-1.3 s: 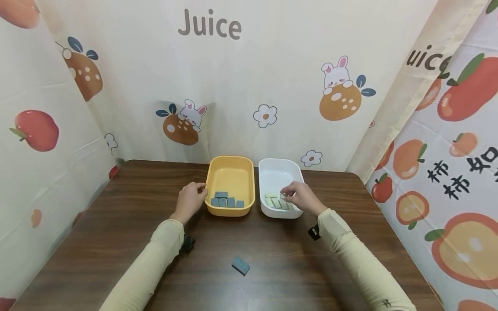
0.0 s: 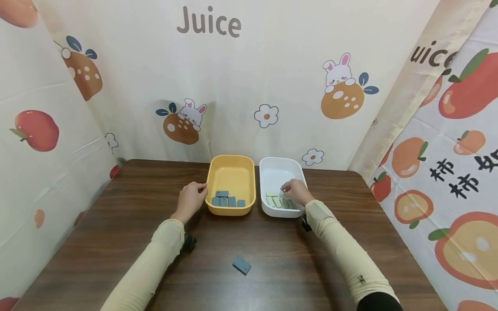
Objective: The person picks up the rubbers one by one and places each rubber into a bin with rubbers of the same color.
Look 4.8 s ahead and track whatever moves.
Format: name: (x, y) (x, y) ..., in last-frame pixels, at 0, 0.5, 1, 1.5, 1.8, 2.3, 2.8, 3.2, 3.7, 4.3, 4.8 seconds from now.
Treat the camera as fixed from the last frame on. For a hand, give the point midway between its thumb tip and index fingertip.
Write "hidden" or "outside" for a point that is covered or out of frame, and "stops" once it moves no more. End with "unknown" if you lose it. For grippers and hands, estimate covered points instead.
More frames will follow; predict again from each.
right hand: (284, 194) (282, 195) (282, 189) (289, 187) (294, 186) (299, 187) (306, 187) (309, 191) (310, 196) stops

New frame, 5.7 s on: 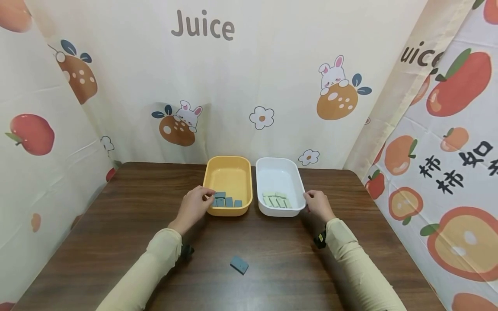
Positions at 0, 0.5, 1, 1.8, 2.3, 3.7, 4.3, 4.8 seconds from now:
left hand: (213, 196) (220, 202) (228, 210) (236, 225) (240, 236) (240, 268) (240, 270) (241, 264)

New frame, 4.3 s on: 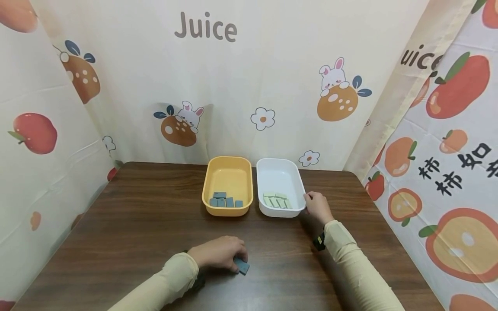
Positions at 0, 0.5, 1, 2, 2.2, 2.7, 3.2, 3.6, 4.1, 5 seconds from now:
dark blue-gray rubber: (241, 265) (241, 259) (242, 253) (241, 234) (241, 229) (237, 213) (233, 203) (230, 198) (231, 195) (236, 193)
left hand: (241, 271) (242, 264) (243, 257) (242, 238) (242, 233) (238, 217) (234, 206) (232, 200) (232, 197) (237, 194)

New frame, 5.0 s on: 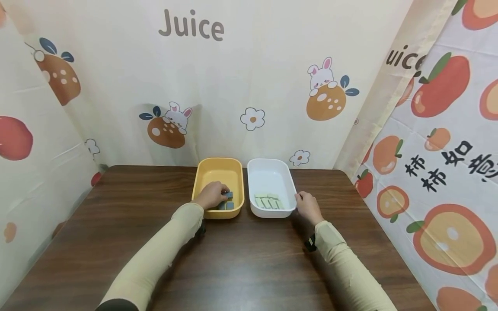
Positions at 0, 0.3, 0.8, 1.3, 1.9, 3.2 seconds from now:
left hand: (228, 196) (229, 197) (225, 194) (220, 193) (205, 186) (192, 191)

